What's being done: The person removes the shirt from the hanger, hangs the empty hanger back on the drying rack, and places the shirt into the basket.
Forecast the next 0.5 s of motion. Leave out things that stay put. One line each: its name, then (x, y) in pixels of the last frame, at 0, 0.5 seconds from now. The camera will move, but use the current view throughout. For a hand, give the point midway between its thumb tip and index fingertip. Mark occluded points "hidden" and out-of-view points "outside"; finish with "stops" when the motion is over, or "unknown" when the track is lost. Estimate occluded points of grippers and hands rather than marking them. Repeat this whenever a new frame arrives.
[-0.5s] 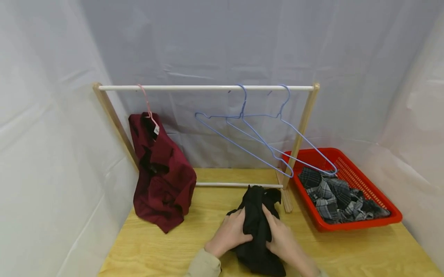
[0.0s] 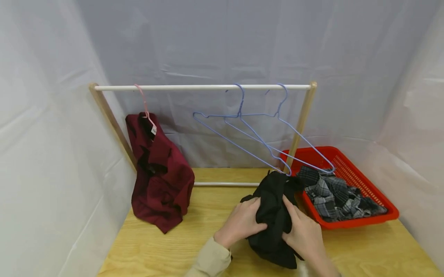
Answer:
black button-up shirt: (273, 219) (316, 208)
left hand: (260, 208) (297, 198)
right hand: (273, 210) (316, 202)

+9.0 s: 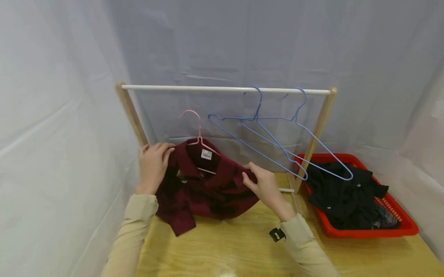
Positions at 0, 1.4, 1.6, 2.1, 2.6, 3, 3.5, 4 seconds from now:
maroon button-up shirt: (205, 187) (222, 199) (225, 200) (233, 203) (240, 205) (244, 208) stops
pink wire hanger: (203, 151) (227, 171) (231, 174) (241, 178) (251, 184) (256, 188) (254, 191) (251, 190)
left hand: (171, 146) (187, 176) (189, 178) (189, 186) (189, 193) (192, 198) (206, 199) (215, 195)
right hand: (237, 171) (266, 184) (269, 187) (280, 192) (291, 200) (296, 204) (294, 206) (292, 207)

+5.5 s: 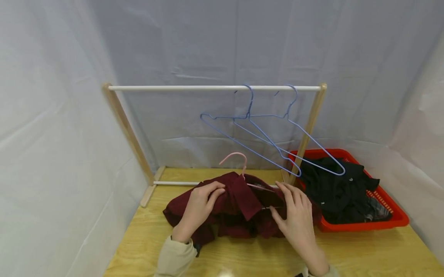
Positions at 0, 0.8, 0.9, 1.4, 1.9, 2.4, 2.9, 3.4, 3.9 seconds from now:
maroon button-up shirt: (241, 209) (238, 211) (238, 210) (240, 211) (238, 212) (239, 217) stops
pink wire hanger: (243, 186) (234, 183) (233, 181) (241, 184) (225, 184) (222, 187) (220, 188) (220, 187) (227, 183)
left hand: (219, 188) (209, 185) (209, 185) (215, 187) (212, 185) (208, 187) (208, 188) (209, 187) (216, 186)
right hand: (269, 193) (292, 192) (290, 191) (290, 191) (287, 194) (285, 193) (288, 196) (289, 198) unknown

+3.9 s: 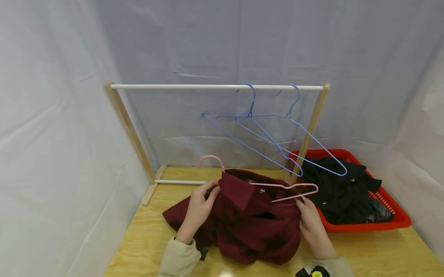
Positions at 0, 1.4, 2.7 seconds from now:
pink wire hanger: (229, 182) (228, 180) (250, 188)

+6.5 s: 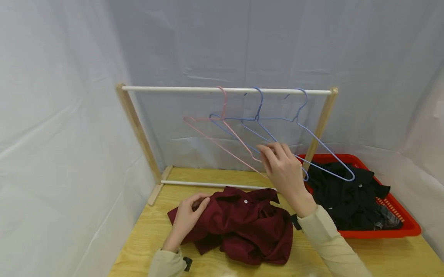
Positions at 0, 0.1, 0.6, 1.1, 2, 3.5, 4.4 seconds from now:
maroon button-up shirt: hidden (239, 226) (238, 226) (238, 226) (241, 226) (252, 232) (252, 232)

